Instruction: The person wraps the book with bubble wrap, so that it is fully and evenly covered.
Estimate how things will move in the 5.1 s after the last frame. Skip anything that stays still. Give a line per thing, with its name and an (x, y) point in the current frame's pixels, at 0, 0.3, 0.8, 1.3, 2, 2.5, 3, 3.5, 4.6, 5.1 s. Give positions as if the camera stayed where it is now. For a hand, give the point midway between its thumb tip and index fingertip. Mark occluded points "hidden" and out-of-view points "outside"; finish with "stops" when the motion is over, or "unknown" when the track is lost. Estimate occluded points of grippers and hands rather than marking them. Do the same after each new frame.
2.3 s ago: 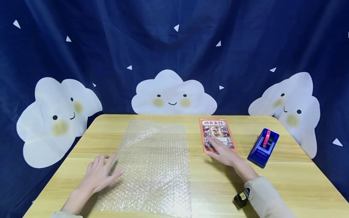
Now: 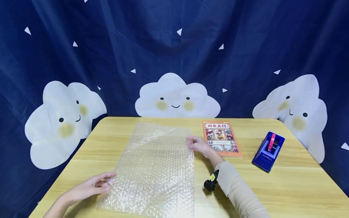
clear bubble wrap sheet: (156, 163) (156, 163) (157, 163) (158, 163) (159, 163) (159, 162) (160, 162) (160, 162) (167, 163) (167, 163)
left hand: (110, 182) (110, 184) (110, 185) (111, 183) (110, 179) (111, 177) (112, 175) (114, 172) (118, 161) (131, 156)
right hand: (186, 143) (186, 143) (187, 144) (189, 145) (190, 146) (192, 148) (193, 149) (194, 149) (201, 149) (204, 147)

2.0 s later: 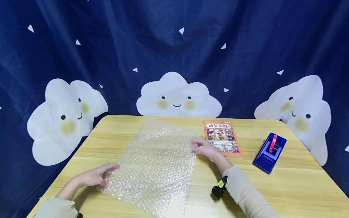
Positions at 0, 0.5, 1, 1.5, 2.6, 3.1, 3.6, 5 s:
left hand: (111, 177) (111, 175) (112, 173) (114, 171) (119, 159) (131, 155) (142, 153) (177, 146)
right hand: (191, 146) (192, 147) (194, 149) (195, 148) (201, 149) (205, 147) (209, 146) (216, 144)

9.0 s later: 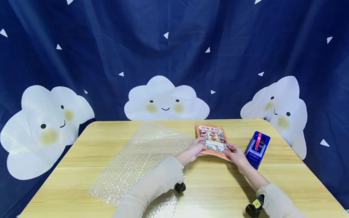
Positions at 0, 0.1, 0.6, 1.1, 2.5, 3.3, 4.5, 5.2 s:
orange illustrated book: (213, 141) (213, 142) (214, 142) (213, 142) (194, 142) (183, 143) (162, 150) (153, 156)
left hand: (206, 144) (206, 144) (202, 141) (202, 140) (180, 141) (168, 145) (146, 156) (137, 164)
right hand: (225, 149) (225, 149) (227, 146) (227, 146) (209, 144) (197, 143) (175, 149) (165, 153)

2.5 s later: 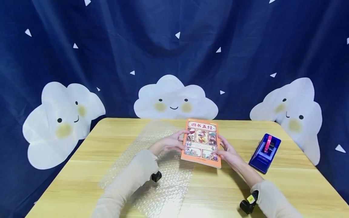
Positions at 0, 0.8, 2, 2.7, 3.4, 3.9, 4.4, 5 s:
orange illustrated book: (202, 142) (190, 142) (169, 148) (161, 153) (160, 156) stops
left hand: (188, 140) (176, 144) (154, 153) (145, 161) (145, 164) (144, 166) stops
right hand: (217, 144) (205, 143) (182, 147) (173, 151) (171, 153) stops

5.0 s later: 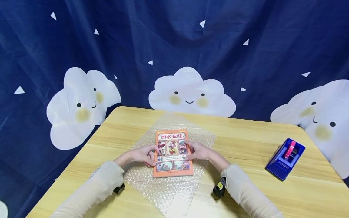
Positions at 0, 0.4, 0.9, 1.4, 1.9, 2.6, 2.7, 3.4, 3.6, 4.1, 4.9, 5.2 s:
right hand: (184, 150) (185, 151) (185, 152) (185, 152) (185, 163) (186, 197) (186, 197) (185, 189) (185, 183) (186, 170) (185, 166) (185, 164)

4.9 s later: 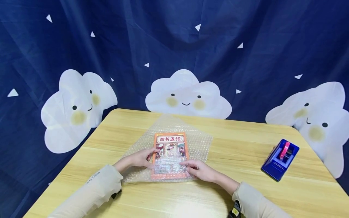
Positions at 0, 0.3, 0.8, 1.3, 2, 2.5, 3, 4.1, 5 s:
right hand: (182, 168) (182, 166) (182, 167) (178, 166) (179, 159) (180, 141) (181, 134) (189, 125) (184, 136)

